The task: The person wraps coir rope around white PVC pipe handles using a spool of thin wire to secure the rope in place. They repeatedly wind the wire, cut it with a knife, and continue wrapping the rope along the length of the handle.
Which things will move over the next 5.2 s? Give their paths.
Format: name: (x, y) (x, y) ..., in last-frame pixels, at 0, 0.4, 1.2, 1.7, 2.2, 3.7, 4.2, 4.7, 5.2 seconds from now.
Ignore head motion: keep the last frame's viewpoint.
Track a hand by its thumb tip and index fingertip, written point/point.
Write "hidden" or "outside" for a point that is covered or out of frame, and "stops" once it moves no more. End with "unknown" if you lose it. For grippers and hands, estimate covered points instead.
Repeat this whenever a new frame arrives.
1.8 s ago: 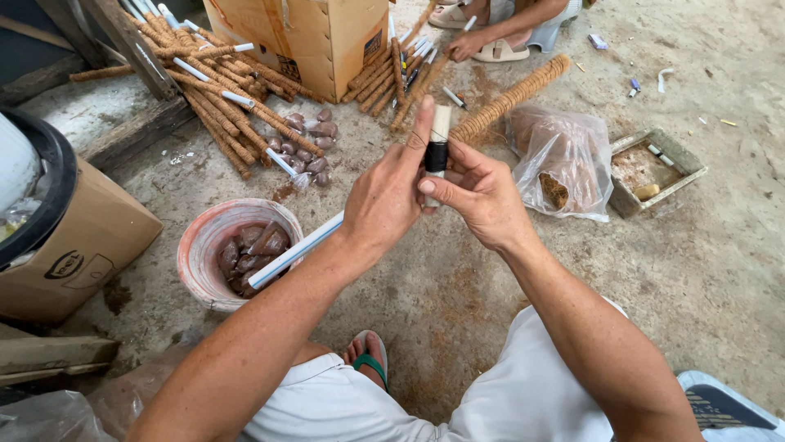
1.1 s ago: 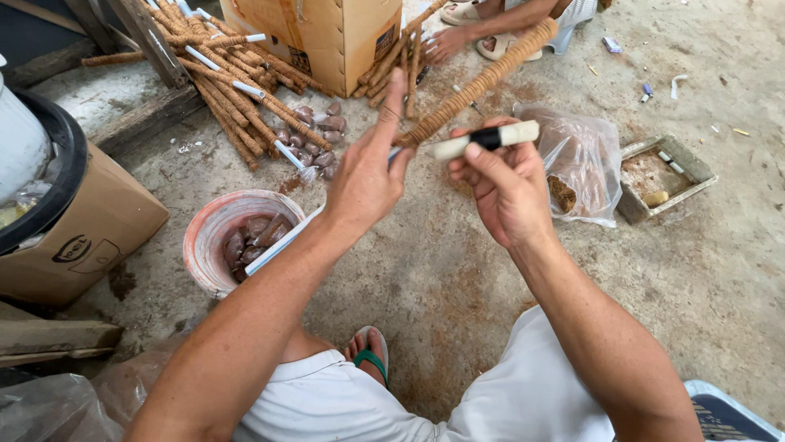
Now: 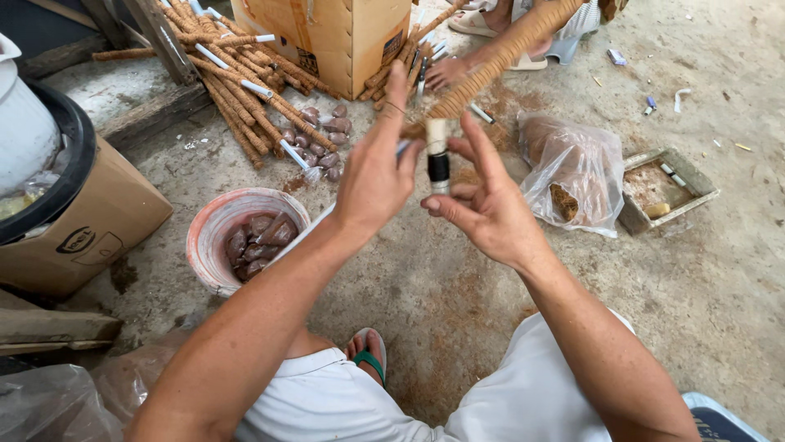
coir-wrapped white PVC pipe: (411, 138) (389, 131) (409, 143) (424, 158) (422, 161) (458, 132) (523, 147) (535, 169) (483, 215)
white tube spool of black wire: (438, 165) (434, 196) (591, 155) (539, 180) (532, 183) (520, 215) (674, 207) (686, 236) (562, 290)
left hand: (423, 141)/(396, 70) (402, 133)/(364, 60) (411, 141)/(411, 99) (421, 160)/(432, 137) (417, 159)/(425, 133) (462, 141)/(469, 112) (545, 133)/(542, 122) (552, 171)/(550, 154) (494, 218)/(492, 212)
right hand: (438, 204)/(473, 118) (454, 219)/(440, 139) (576, 132)/(562, 156) (476, 179)/(483, 156) (465, 182)/(490, 199) (446, 211)/(454, 240) (589, 194)/(579, 209) (622, 226)/(619, 234) (524, 281)/(522, 283)

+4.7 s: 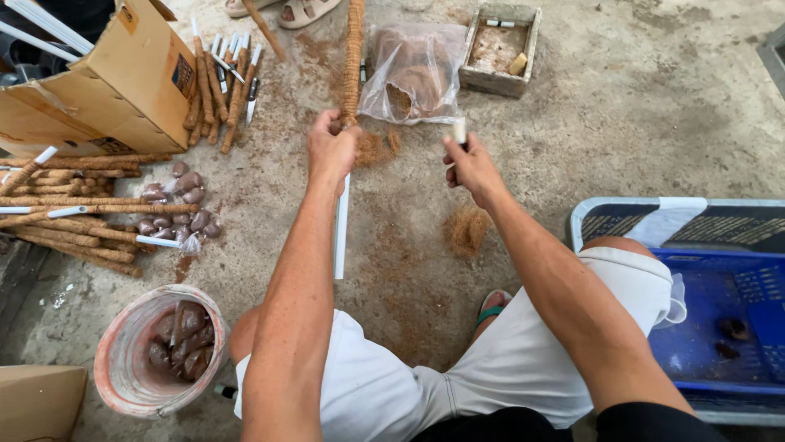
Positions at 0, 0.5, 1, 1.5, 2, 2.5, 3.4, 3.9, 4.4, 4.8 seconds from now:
coir-wrapped white PVC pipe: (348, 133) (349, 191) (367, 267) (366, 279) (362, 286) stops
white tube spool of black wire: (461, 142) (429, 231) (426, 250) (422, 271) stops
clump of loose coir fiber: (466, 231) (466, 231) (466, 231) (469, 220) (465, 200) (429, 165) (443, 176) (447, 179) (462, 198) (472, 202)
left hand: (356, 130)/(347, 114) (356, 190)/(352, 185) (373, 255)/(363, 253) (369, 266)/(357, 267) (385, 234)/(356, 235) (418, 176)/(419, 174) (413, 176)/(411, 174) (424, 171)/(427, 173) (441, 183)/(446, 187) (457, 193)/(459, 199)
right hand: (447, 140)/(452, 146) (419, 224)/(421, 225) (416, 265)/(419, 257) (457, 225)/(471, 212) (472, 205)/(481, 193) (428, 175)/(436, 156) (456, 156)/(450, 160) (445, 162)/(439, 159) (466, 173)/(460, 173) (480, 177)/(475, 177)

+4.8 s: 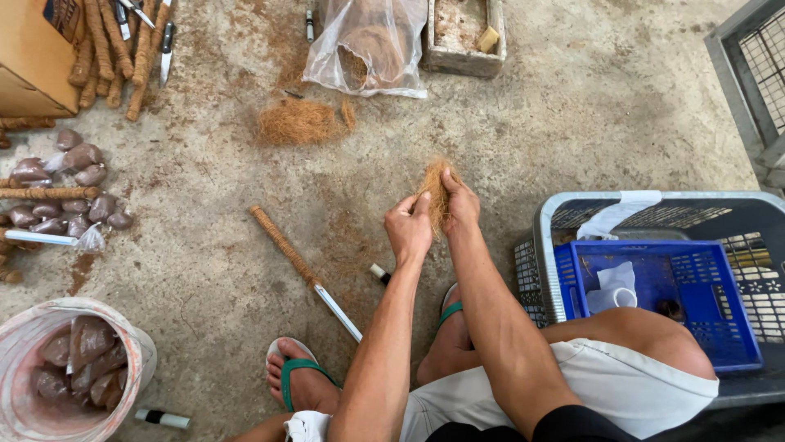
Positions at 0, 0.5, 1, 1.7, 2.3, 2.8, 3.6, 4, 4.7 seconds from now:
clump of loose coir fiber: (434, 189) (447, 195) (454, 197) (471, 205) (349, 148) (373, 137) (350, 156) (372, 159) (432, 162)
left hand: (426, 195)/(427, 200) (442, 208)/(436, 213) (447, 215)/(442, 219) (439, 220)/(436, 225) (338, 152)/(341, 157) (361, 153)/(360, 154) (307, 152)/(315, 146) (352, 146)/(344, 135) (431, 155)/(426, 149)
right hand: (448, 170)/(441, 169) (458, 174)/(454, 173) (465, 173)/(462, 172) (509, 177)/(504, 174) (475, 184)/(492, 186) (387, 161)/(386, 129) (395, 161)/(414, 113) (393, 168)/(399, 124) (445, 180)/(441, 136)

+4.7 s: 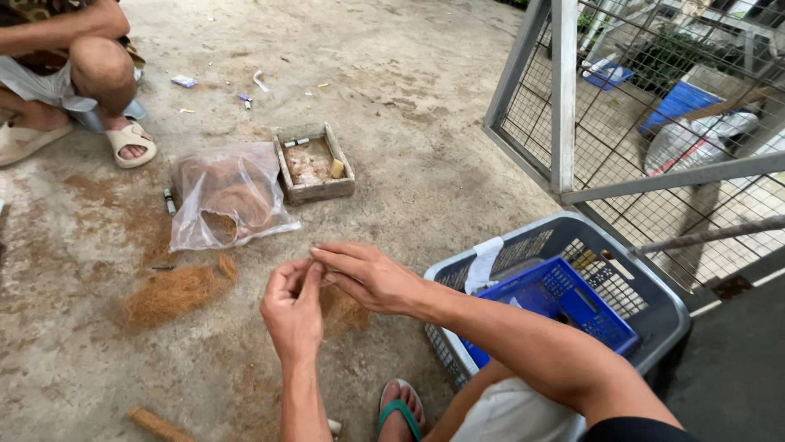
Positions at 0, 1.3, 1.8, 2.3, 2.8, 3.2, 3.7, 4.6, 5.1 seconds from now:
clump of loose coir fiber: (316, 273) (340, 256) (330, 278) (330, 271) (341, 275) (334, 275) (338, 276) stops
left hand: (315, 268)/(311, 264) (339, 274)/(334, 253) (324, 270)/(330, 258) (325, 273)/(330, 252) (329, 272)/(331, 251) (322, 275)/(332, 256) stops
right hand: (330, 284)/(313, 250) (355, 271)/(344, 231) (358, 293)/(338, 237) (345, 286)/(330, 249) (355, 277)/(340, 260) (348, 298)/(332, 254) (359, 280)/(349, 259) (354, 289)/(340, 243) (356, 300)/(341, 245)

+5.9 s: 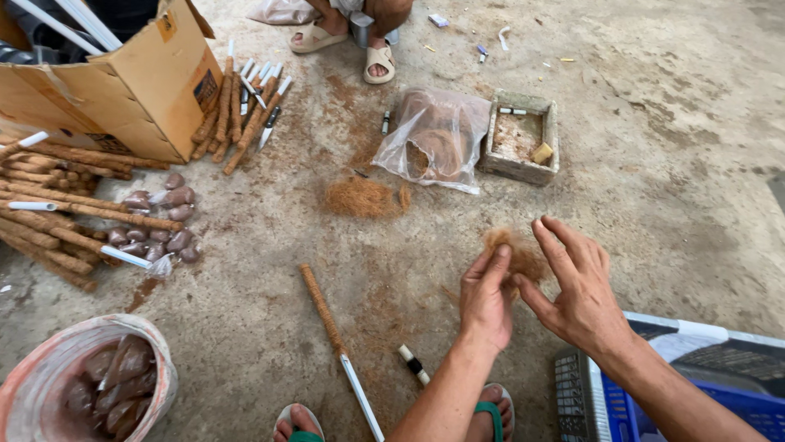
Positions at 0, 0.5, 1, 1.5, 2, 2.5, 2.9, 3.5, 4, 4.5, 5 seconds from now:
clump of loose coir fiber: (516, 255) (511, 253) (519, 256) (519, 260) (521, 252) (526, 266) (523, 262) (512, 270) (526, 252) (508, 260) (488, 258)
left hand: (507, 252)/(509, 243) (511, 256)/(515, 241) (524, 263)/(520, 245) (515, 257)/(516, 245) (525, 260)/(526, 247) (519, 257)/(518, 248) (522, 256)/(515, 242) (508, 255)/(509, 254) (526, 259)/(519, 238) (493, 250)/(493, 250) (467, 239)/(462, 237)
right hand: (522, 284)/(540, 222) (514, 291)/(521, 232) (520, 282)/(526, 228) (529, 273)/(532, 228) (535, 270)/(530, 232) (523, 293)/(534, 223) (525, 289)/(529, 227) (524, 283)/(522, 236) (547, 260)/(530, 236) (513, 301)/(537, 225) (524, 275)/(536, 246)

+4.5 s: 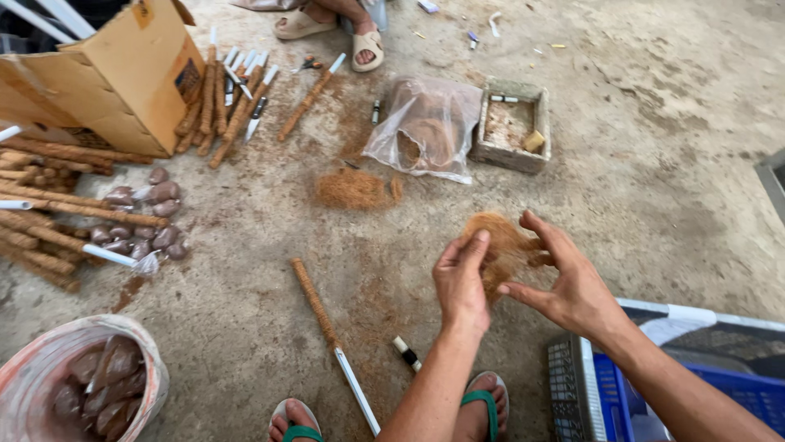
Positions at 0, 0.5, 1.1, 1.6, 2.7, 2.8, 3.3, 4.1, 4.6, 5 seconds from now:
clump of loose coir fiber: (498, 248) (478, 247) (486, 244) (486, 233) (495, 235) (502, 235) (519, 237) (522, 239) (524, 239) (534, 248)
left hand: (483, 238)/(483, 239) (456, 228)/(452, 226) (473, 239)/(443, 234) (482, 235)/(470, 216) (501, 242)/(497, 224) (508, 245)/(505, 227) (519, 255)/(510, 227) (522, 251)/(517, 233) (529, 258)/(524, 236) (546, 275)/(540, 246)
right hand: (503, 289)/(527, 212) (514, 262)/(526, 233) (512, 271)/(505, 232) (512, 288)/(501, 232) (519, 281)/(512, 258) (521, 272)/(519, 250) (530, 257)/(551, 210) (536, 251)/(544, 223) (538, 249)/(543, 222) (534, 258)/(543, 231)

